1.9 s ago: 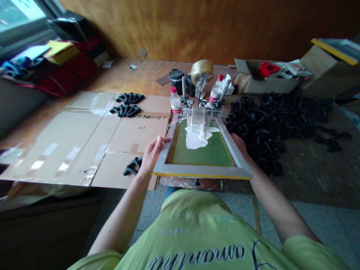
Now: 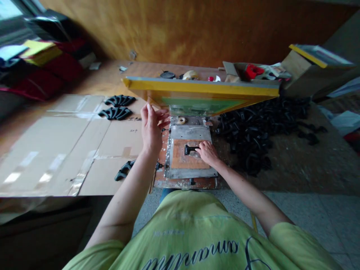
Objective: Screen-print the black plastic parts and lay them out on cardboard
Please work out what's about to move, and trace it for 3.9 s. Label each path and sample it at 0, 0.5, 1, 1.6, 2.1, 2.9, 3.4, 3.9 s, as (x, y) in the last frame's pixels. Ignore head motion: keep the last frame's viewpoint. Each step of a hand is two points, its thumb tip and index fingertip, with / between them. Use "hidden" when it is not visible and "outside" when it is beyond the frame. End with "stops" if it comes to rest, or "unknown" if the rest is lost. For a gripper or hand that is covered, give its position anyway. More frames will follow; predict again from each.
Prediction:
screen printing frame with green mesh: (197, 97) (199, 96) (199, 96) (199, 96) (199, 96) (199, 96) (199, 96) (194, 146)
row of nested black plastic parts: (125, 170) (125, 170) (125, 170) (127, 169) (106, 134) (110, 128) stops
black plastic part: (191, 149) (158, 159) (116, 181) (115, 182) (93, 139) (95, 130) stops
left hand: (149, 109)/(156, 106) (160, 157)/(163, 161) (123, 174)/(128, 180) (148, 169)/(138, 168) (123, 143)/(118, 139) (126, 149)/(118, 146) (143, 123)/(143, 119) (154, 139)/(164, 140)
right hand: (195, 150)/(199, 149) (205, 155)/(204, 155) (251, 154)/(248, 151) (252, 153)/(253, 151) unknown

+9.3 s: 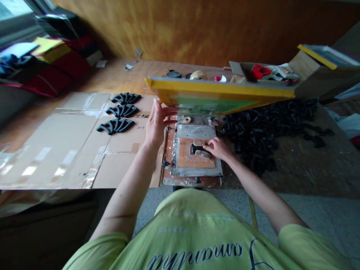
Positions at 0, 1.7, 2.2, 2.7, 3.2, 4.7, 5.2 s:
screen printing frame with green mesh: (211, 97) (209, 100) (197, 149) stops
ink-covered squeegee: hidden hidden (198, 132) (201, 150) (195, 132) hidden hidden
black plastic part: (199, 149) hidden (142, 162) stops
black plastic part: hidden (195, 148) hidden hidden hidden (135, 166) (135, 166)
left hand: (156, 103)/(167, 105) (156, 99)/(169, 100) (175, 157)/(171, 151) (175, 157)/(172, 152) (175, 156)/(171, 150) (140, 164)/(140, 171) (155, 122)/(160, 125)
right hand: (208, 143)/(211, 143) (198, 151)/(193, 148) (204, 132)/(205, 121) (202, 153)/(200, 154) (195, 137)/(192, 128) (234, 146)/(236, 147) (203, 150)/(196, 147)

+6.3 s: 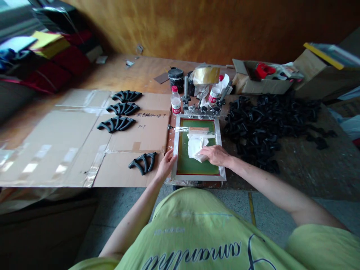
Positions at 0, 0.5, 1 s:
screen printing frame with green mesh: (199, 148) (199, 148) (210, 127)
ink-covered squeegee: (202, 154) (201, 142) (203, 108)
left hand: (177, 155)/(175, 150) (177, 155)/(175, 150) (161, 115)/(172, 118)
right hand: (206, 154)/(201, 155) (201, 147)/(196, 144) (218, 133)/(220, 135)

